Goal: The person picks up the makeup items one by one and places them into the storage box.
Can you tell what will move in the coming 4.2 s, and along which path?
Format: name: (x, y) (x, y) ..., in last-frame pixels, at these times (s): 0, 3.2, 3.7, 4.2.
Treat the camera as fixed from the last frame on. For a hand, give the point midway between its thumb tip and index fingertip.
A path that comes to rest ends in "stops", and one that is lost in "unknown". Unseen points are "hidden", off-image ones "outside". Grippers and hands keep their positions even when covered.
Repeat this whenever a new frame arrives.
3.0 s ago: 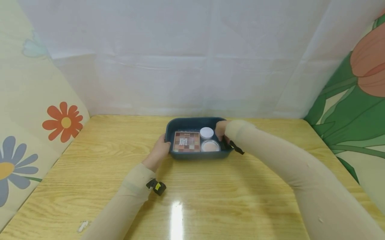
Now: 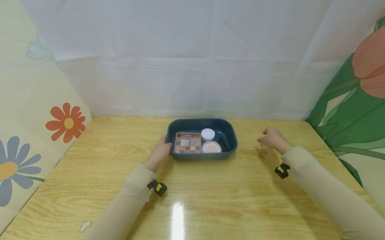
small beige makeup tube: (264, 145) (263, 140) (257, 138) hidden

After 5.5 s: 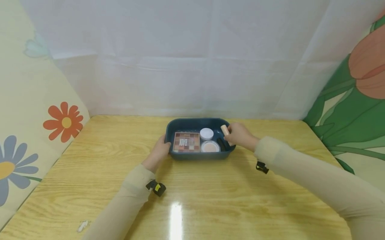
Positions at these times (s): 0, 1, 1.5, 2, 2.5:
small beige makeup tube: (227, 133) (218, 128) (216, 128) (217, 135) hidden
right hand: (228, 137) (222, 134) stops

